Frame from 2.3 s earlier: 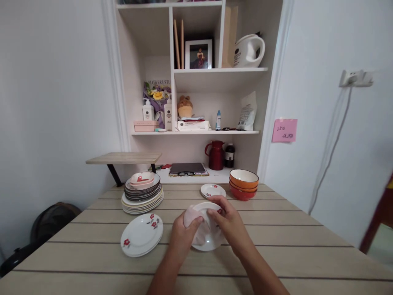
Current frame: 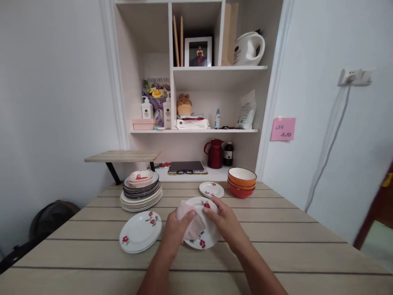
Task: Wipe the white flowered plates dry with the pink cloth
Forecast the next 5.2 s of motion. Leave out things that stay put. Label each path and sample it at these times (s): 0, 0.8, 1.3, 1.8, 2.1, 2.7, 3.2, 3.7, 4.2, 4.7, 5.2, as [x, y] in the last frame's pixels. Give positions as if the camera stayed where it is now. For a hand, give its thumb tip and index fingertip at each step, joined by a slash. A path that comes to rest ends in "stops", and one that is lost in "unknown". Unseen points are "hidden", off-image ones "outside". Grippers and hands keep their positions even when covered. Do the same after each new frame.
white plate with red flowers: [201, 223] [203, 216] [203, 227] [203, 219] [203, 215] [205, 228] [204, 214] [208, 227] [205, 215] [210, 222] [207, 224]
pink cloth: [191, 220] [192, 217] [193, 223] [194, 219] [194, 219] [196, 223] [195, 220] [197, 224] [196, 219] [199, 225] [196, 222]
left hand: [196, 212]/[194, 212] [195, 208]/[196, 209] [198, 214]/[197, 215] [194, 207]/[198, 210] [194, 208]/[198, 207] [202, 216]/[201, 216] [199, 209]/[199, 210] [205, 220]/[202, 217] [200, 209]/[199, 211] [205, 217]/[204, 219] [203, 214]/[202, 215]
right hand: [205, 210]/[205, 208] [209, 203]/[208, 199] [205, 209]/[207, 212] [212, 202]/[209, 201] [214, 200]/[212, 200] [207, 207]/[205, 214] [217, 198]/[213, 197] [209, 213]/[209, 214] [213, 201]/[212, 199] [215, 202]/[216, 202] [210, 207]/[209, 205]

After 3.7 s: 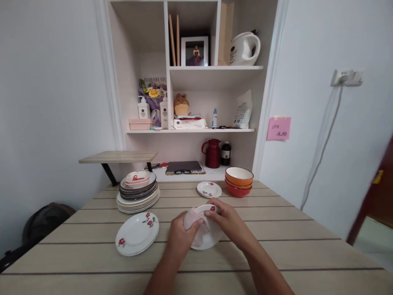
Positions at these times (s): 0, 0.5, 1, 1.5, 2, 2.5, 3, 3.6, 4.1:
white plate with red flowers: [205, 227] [202, 215] [207, 222] [204, 224] [201, 215] [206, 226] [204, 218] [210, 238] [207, 221]
pink cloth: [195, 225] [193, 220] [196, 226] [193, 222] [193, 222] [196, 226] [196, 225] [199, 233] [196, 224]
left hand: [202, 220]/[199, 217] [197, 210]/[196, 212] [202, 217]/[201, 219] [200, 214]/[199, 215] [197, 210]/[197, 210] [202, 220]/[201, 219] [200, 212]/[201, 212] [206, 228]/[203, 234] [200, 214]/[201, 215]
right hand: [206, 213]/[206, 214] [210, 201]/[209, 199] [212, 202]/[213, 202] [207, 207]/[206, 206] [210, 201]/[207, 196] [210, 208]/[211, 209] [215, 200]/[217, 204] [206, 216]/[207, 216] [212, 202]/[213, 205]

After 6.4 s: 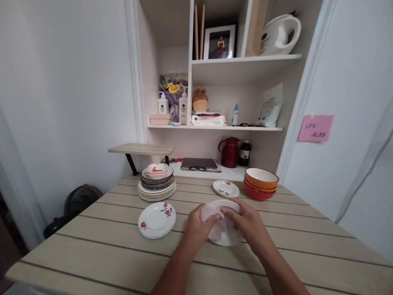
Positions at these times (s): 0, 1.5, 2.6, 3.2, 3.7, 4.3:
white plate with red flowers: [225, 223] [223, 219] [220, 215] [220, 217] [223, 224] [219, 213]
left hand: [219, 215]/[216, 211] [217, 209]/[213, 208] [212, 204]/[211, 205] [215, 209]/[211, 209] [220, 213]/[217, 213] [212, 205]/[210, 205]
right hand: [223, 209]/[222, 208] [227, 202]/[222, 202] [229, 200]/[226, 198] [225, 205]/[223, 199] [224, 207]/[230, 215] [229, 200]/[228, 199]

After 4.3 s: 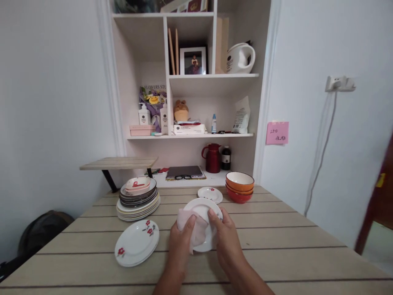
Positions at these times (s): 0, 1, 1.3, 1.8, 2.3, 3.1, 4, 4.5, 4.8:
white plate with red flowers: [202, 225] [207, 239] [207, 233] [202, 227] [213, 240] [206, 225] [213, 238] [209, 240] [208, 231]
pink cloth: [192, 227] [197, 233] [196, 230] [194, 233] [201, 239] [200, 233] [199, 240] [197, 235] [197, 232]
left hand: [195, 217]/[194, 217] [202, 225]/[200, 225] [201, 221]/[200, 221] [199, 219]/[197, 220] [207, 229]/[204, 226] [204, 222]/[202, 224] [207, 230]/[207, 233] [202, 224]/[203, 227] [201, 221]/[201, 224]
right hand: [211, 210]/[210, 209] [205, 214]/[209, 226] [213, 211]/[211, 219] [214, 209]/[208, 211] [210, 216]/[216, 224] [218, 210]/[215, 213] [216, 215]/[220, 223] [211, 214]/[210, 224] [215, 210]/[207, 213]

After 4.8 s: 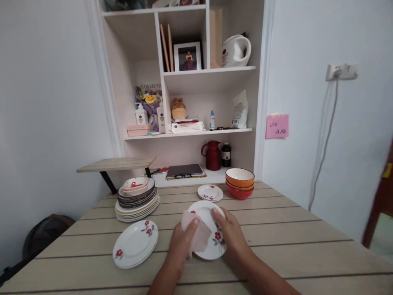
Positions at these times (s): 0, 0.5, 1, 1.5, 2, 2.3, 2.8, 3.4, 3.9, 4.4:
white plate with red flowers: [207, 229] [214, 246] [208, 243] [205, 231] [212, 242] [210, 242] [207, 227] [211, 235] [216, 248] [209, 241]
pink cloth: [196, 231] [200, 240] [198, 234] [195, 231] [201, 238] [200, 236] [198, 231] [199, 239] [202, 246] [198, 235]
left hand: [200, 220]/[201, 222] [206, 231]/[205, 235] [203, 224]/[201, 225] [199, 219]/[198, 222] [204, 230]/[203, 230] [203, 226]/[202, 222] [201, 219]/[202, 221] [204, 226]/[206, 227] [209, 235]/[210, 234] [203, 224]/[204, 225]
right hand: [214, 208]/[206, 211] [211, 222]/[209, 219] [207, 219]/[208, 221] [212, 211]/[212, 210] [208, 222]/[215, 223] [206, 221]/[212, 224] [214, 211]/[212, 207] [210, 216]/[209, 212] [215, 231]/[213, 225] [208, 222]/[209, 219]

